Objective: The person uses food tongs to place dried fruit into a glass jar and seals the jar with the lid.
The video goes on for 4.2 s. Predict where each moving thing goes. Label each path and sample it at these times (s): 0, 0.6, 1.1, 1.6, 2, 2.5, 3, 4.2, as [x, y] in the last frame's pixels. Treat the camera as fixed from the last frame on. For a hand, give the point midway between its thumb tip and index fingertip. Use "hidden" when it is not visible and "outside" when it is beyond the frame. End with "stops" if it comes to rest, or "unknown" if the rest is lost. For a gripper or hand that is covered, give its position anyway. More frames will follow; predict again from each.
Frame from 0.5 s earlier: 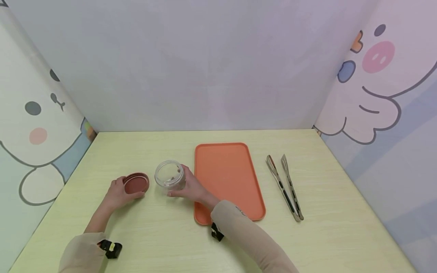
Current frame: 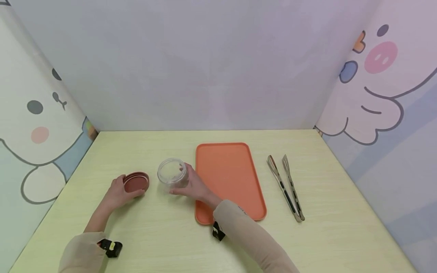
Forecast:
clear glass jar: [174, 177] [188, 174] [195, 171] [201, 174] [204, 177] [206, 181] [207, 183] [213, 183]
reddish-brown jar lid: [136, 183] [136, 182] [138, 175] [144, 172] [151, 176] [158, 177] [176, 179] [196, 183]
left hand: [130, 185] [129, 184] [128, 175] [136, 169] [143, 169] [154, 174] [173, 176] [194, 179]
right hand: [173, 178] [187, 172] [195, 170] [201, 174] [203, 180] [207, 183] [208, 185] [211, 186]

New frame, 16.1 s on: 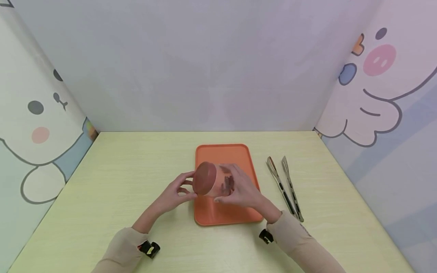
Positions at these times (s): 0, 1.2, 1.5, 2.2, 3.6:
clear glass jar: [218, 183] [214, 184] [211, 186] [195, 190] [177, 187]
reddish-brown jar lid: [204, 178] [204, 174] [203, 175] [192, 175] [175, 172]
left hand: [197, 186] [195, 182] [194, 182] [181, 180] [163, 176]
right hand: [216, 185] [214, 182] [214, 179] [200, 179] [181, 175]

